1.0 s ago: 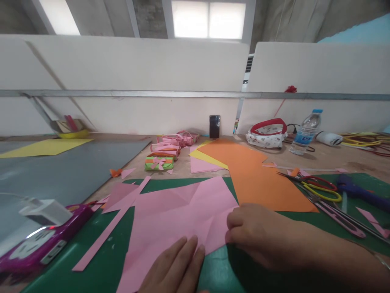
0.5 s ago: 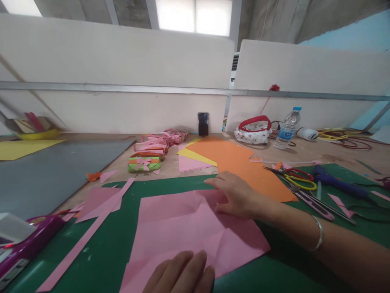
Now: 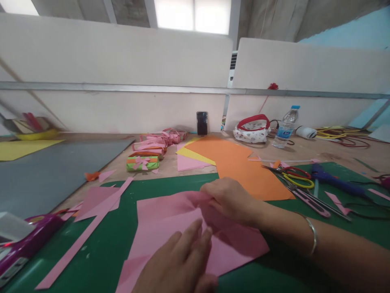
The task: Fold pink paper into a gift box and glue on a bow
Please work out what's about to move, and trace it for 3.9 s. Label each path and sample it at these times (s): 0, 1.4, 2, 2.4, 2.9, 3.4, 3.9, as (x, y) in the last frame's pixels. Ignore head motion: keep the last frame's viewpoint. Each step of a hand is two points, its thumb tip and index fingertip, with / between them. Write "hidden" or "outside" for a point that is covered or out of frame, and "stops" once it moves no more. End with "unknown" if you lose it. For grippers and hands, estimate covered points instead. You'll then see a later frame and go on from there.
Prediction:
large creased pink paper sheet: (192, 228) (187, 245) (181, 254) (188, 205) (183, 190) (202, 200) (206, 207)
left hand: (208, 265)/(208, 231) (167, 247)/(163, 223) (129, 256)/(131, 227) (140, 223)/(135, 205) (173, 185)/(178, 166) (181, 186)/(192, 175) (188, 189)/(187, 192)
right hand: (211, 200)/(210, 201) (235, 203)/(233, 210) (220, 206)/(218, 213) (214, 191)/(216, 197) (210, 190)/(213, 190) (215, 180)/(217, 165) (224, 187)/(222, 189)

